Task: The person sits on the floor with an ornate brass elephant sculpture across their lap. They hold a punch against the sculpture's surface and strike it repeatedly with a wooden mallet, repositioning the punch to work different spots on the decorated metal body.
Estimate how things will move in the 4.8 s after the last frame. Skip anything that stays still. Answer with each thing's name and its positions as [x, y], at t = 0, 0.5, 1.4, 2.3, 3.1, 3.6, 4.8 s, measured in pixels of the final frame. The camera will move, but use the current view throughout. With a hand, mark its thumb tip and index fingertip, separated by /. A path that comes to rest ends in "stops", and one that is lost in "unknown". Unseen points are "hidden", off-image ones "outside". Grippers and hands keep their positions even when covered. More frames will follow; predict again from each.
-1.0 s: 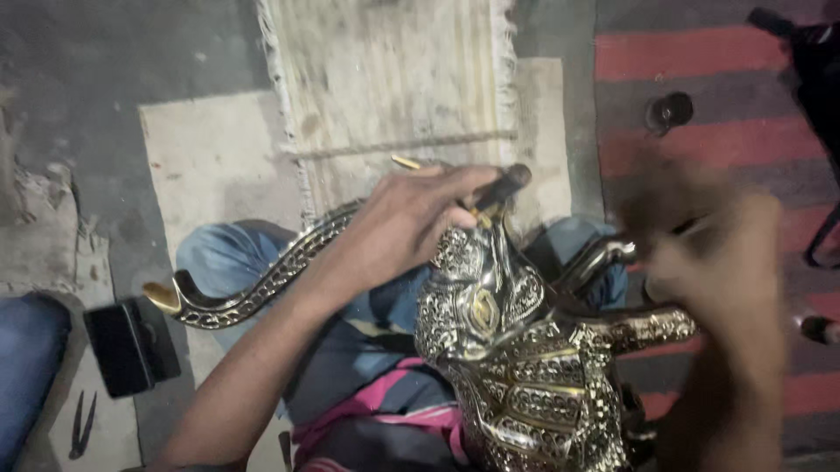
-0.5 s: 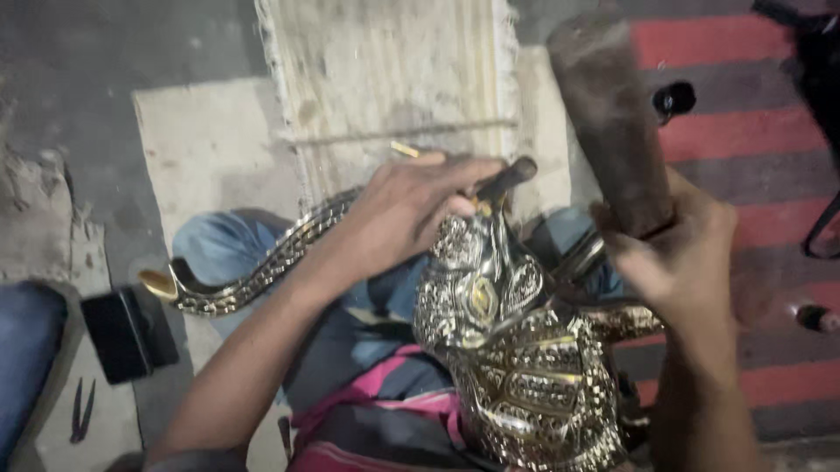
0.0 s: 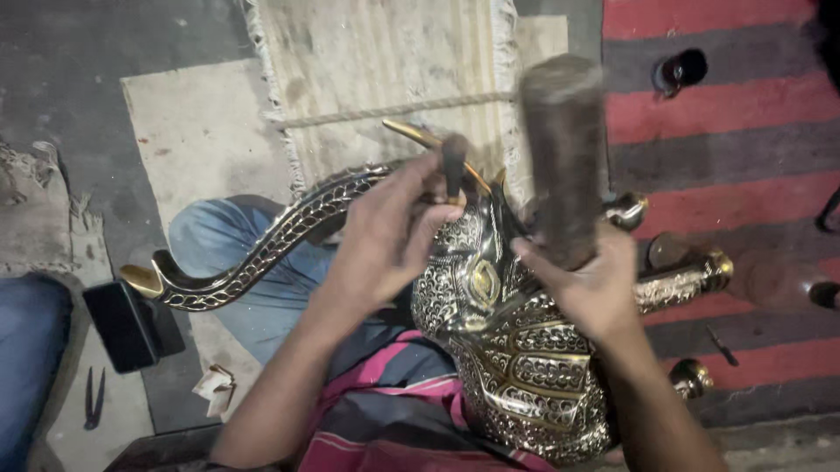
wooden mallet: [564, 157] [537, 157] [503, 132] [503, 197] [546, 158] [577, 160] [498, 203]
metal punch: [454, 168] [458, 186] hidden hidden hidden [480, 194] hidden
left hand: [436, 218]/[435, 154] [451, 213]/[452, 175] [451, 217]/[454, 190] [445, 228]/[446, 215] [445, 229]/[461, 184] [448, 229]/[461, 187] [440, 239]/[445, 216]
right hand: [526, 249]/[547, 242] [572, 242]/[609, 227] [622, 252]/[611, 172] [598, 245]/[600, 152] [633, 238]/[649, 170] [639, 234]/[668, 155] [628, 256]/[623, 180]

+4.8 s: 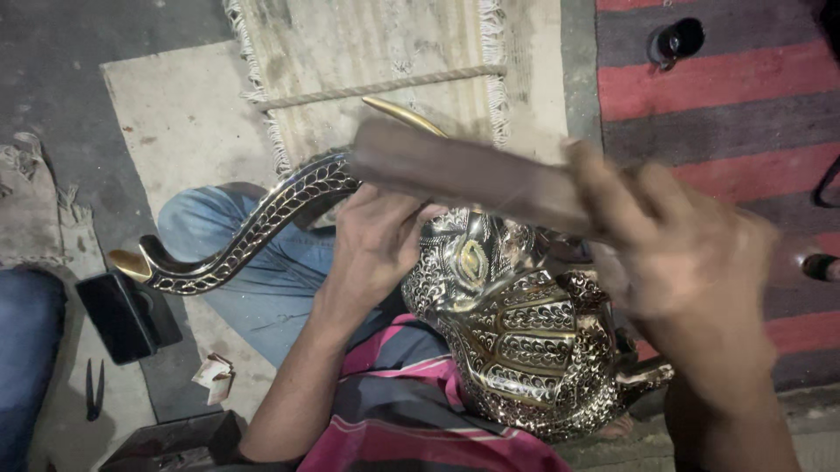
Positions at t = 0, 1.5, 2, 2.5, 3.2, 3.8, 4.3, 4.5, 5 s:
wooden mallet: [486, 177] [531, 173] [690, 160] [656, 138] [511, 242] [504, 227] [496, 224] [515, 224] [629, 136]
metal punch: hidden hidden [464, 179] [438, 198] hidden hidden hidden hidden [425, 182]
left hand: [429, 216]/[432, 193] [423, 216]/[440, 178] [431, 215]/[442, 174] [425, 221]/[428, 185] [414, 243]/[418, 209] [420, 242]/[426, 203] [414, 238]/[423, 205] [412, 229]/[412, 210] [427, 212]/[420, 179]
right hand: [616, 227]/[608, 148] [630, 233]/[616, 136] [641, 237]/[655, 154] [626, 248]/[672, 197] [559, 242]/[549, 162] [576, 236]/[558, 154] [582, 242]/[557, 159] [614, 210]/[580, 166] [571, 223]/[605, 179]

